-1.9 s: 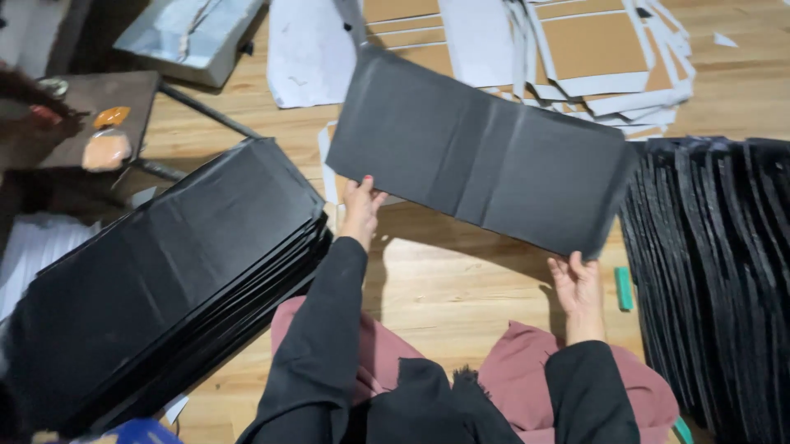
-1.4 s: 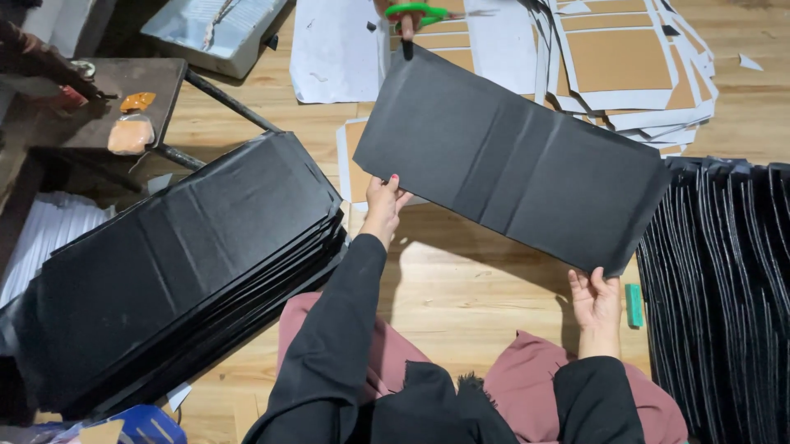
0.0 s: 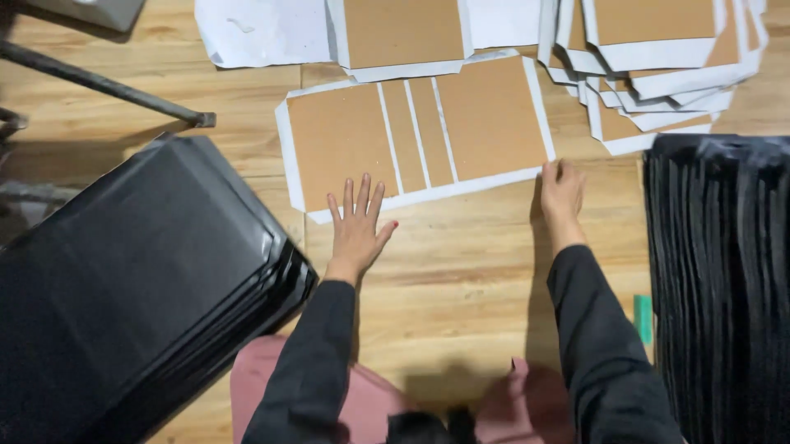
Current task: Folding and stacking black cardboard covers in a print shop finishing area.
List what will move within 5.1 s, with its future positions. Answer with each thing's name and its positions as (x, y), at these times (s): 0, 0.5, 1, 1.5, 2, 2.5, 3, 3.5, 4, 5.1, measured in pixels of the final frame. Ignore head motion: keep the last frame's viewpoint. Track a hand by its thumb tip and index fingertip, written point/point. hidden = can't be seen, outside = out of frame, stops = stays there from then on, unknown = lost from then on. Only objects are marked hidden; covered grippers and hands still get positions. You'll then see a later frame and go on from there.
black cardboard cover with brown lining: (416, 134) (426, 172) (475, 271) (490, 344) (505, 360) (518, 419) (552, 418) (498, 299) (450, 227) (511, 227)
left hand: (397, 223)/(382, 186) (411, 266)/(394, 223) (428, 286)/(441, 271) (434, 338)/(445, 326) (418, 328)/(424, 326) (409, 342)/(429, 333) (418, 280)/(436, 276) (414, 193)/(420, 196) (378, 212)/(386, 172) (431, 243)/(419, 214)
right hand: (546, 166)/(557, 167) (571, 202)/(573, 201) (613, 290)/(615, 275) (534, 331)/(516, 299) (557, 344)/(534, 311) (592, 375)/(565, 341) (606, 272)/(605, 278) (577, 211)/(584, 188) (522, 170)/(520, 158) (554, 226)/(582, 204)

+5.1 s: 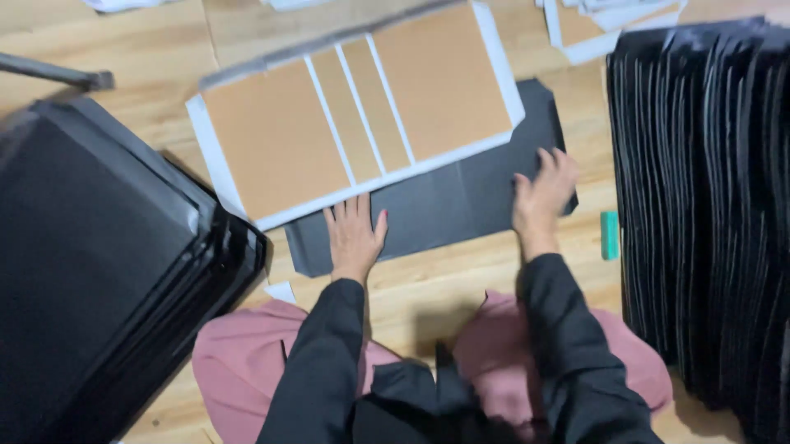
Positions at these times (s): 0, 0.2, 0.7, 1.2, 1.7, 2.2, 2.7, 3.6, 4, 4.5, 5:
black cardboard cover with brown lining: (451, 203) (429, 215) (411, 299) (487, 339) stops
black cardboard cover with brown lining: (355, 113) (355, 113) (348, 110) (477, 212) (487, 285) (442, 199) (439, 162) (440, 159) (438, 153) (470, 161) outside
left hand: (384, 213)/(367, 184) (385, 220)/(366, 192) (338, 177)/(347, 177) (474, 266)/(472, 261) (445, 362)/(449, 345) (409, 280)/(414, 241) (409, 286)/(413, 241) (363, 243)/(325, 247) (341, 217)/(341, 232) (381, 226)/(379, 239) outside
right hand: (510, 176)/(536, 148) (527, 178)/(550, 157) (483, 231)/(496, 205) (516, 256)/(502, 219) (548, 261)/(521, 250) (480, 130)/(480, 126) (395, 170)/(392, 130) (553, 169)/(577, 144) (554, 176)/(572, 154) (524, 200)/(516, 212) (261, 241)/(278, 256)

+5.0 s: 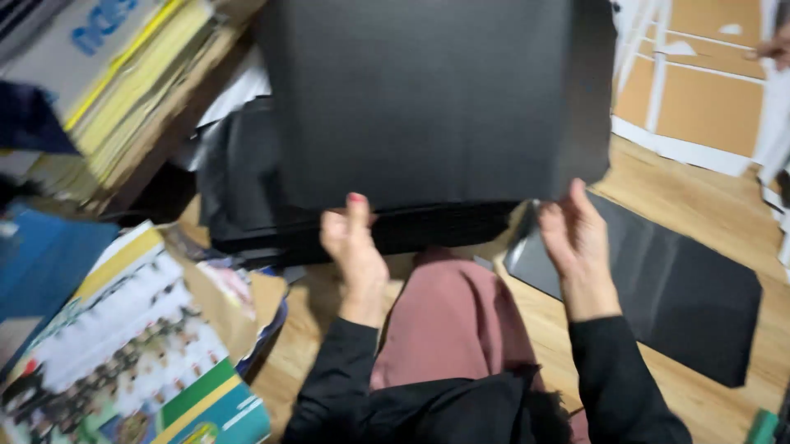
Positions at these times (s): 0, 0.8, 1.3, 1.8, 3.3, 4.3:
black cardboard cover with brown lining: (648, 284) (648, 284) (665, 251) (669, 250) (652, 230) (645, 248)
black cardboard cover with brown lining: (438, 92) (368, 146) (369, 129) stops
small green creasing tool: (758, 429) (758, 429) (758, 429) (758, 429) (548, 246) outside
left hand: (359, 196)/(355, 207) (297, 196)/(235, 218) (568, 278)/(594, 264) (548, 273)/(573, 255) (507, 236)/(534, 202) (519, 255)/(521, 259)
right hand: (580, 184)/(579, 201) (545, 217)/(546, 226) (668, 329)/(676, 301) (767, 370)/outside (530, 264)/(542, 263) (716, 352)/(726, 364)

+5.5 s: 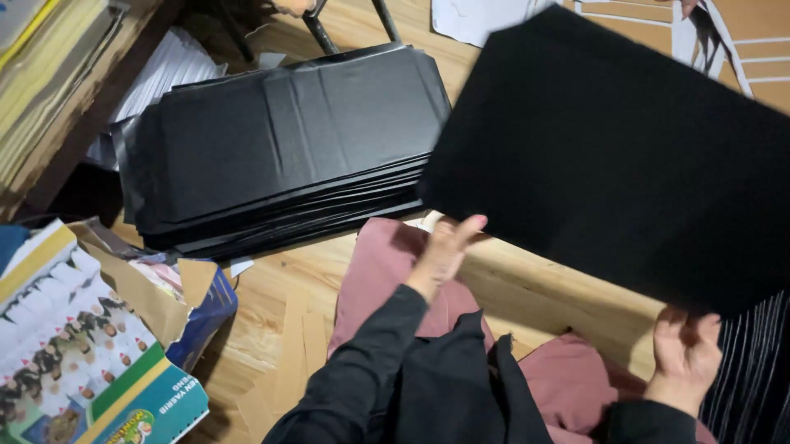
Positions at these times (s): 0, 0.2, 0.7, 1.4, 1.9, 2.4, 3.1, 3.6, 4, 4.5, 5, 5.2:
black cardboard cover with brown lining: (623, 166) (634, 196) (620, 272) (574, 264) (568, 240) (559, 248) (558, 240) (557, 242) (567, 256) (575, 266) (582, 252) (564, 171)
left hand: (475, 221)/(470, 233) (465, 226)/(461, 221) (475, 234)/(470, 213) (458, 231)/(448, 219) (462, 221)/(456, 206) (460, 219)/(466, 180) (491, 261)/(485, 263) (501, 270)/(498, 273) (506, 271)/(504, 276) (491, 274)/(493, 284) (495, 261)/(493, 275) (457, 221)/(451, 242)
right hand: (709, 314)/(717, 310) (729, 338)/(762, 319) (756, 372)/(759, 378) (665, 347)/(681, 348) (657, 331)/(675, 333) (655, 327)/(693, 323) (643, 331)/(655, 351) (668, 347)/(659, 350) (660, 359)/(649, 358) (635, 353)/(627, 352) (633, 342)/(638, 346) (617, 291)/(617, 289)

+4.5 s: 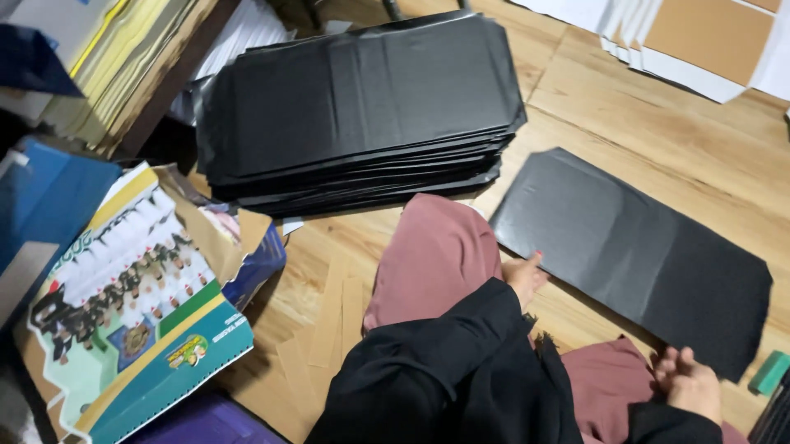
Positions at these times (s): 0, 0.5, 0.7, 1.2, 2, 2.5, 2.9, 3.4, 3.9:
black cardboard cover with brown lining: (636, 259) (647, 244) (644, 151) (340, 60) (344, 73) (361, 79) stops
left hand: (540, 256)/(541, 266) (549, 241)/(544, 256) (515, 194)/(505, 216) (247, 148)/(247, 158) (317, 63)/(253, 33) (352, 76)/(322, 50) (350, 80)/(318, 58) (435, 103)/(411, 67) (542, 251)/(552, 232)
right hand: (691, 359)/(682, 356) (689, 348)/(695, 353) (683, 290)/(683, 288) (454, 123)/(459, 128) (399, 47)/(406, 21) (440, 78)/(454, 40) (514, 151)/(546, 118) (573, 282)/(615, 260) (632, 277)/(620, 256)

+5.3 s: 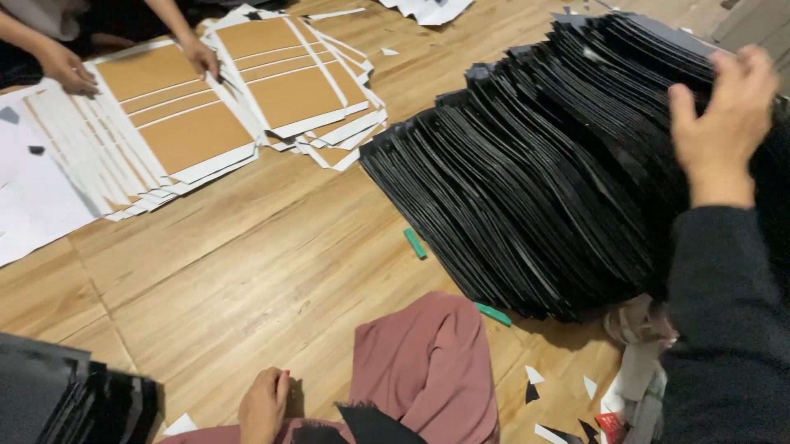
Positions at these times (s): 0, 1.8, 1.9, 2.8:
bunch of black covers: (673, 49) (570, 139) (574, 154) (370, 242)
left hand: (284, 377)/(282, 382) (590, 175)/(580, 197) (568, 173)/(559, 177) (274, 362)/(261, 334)

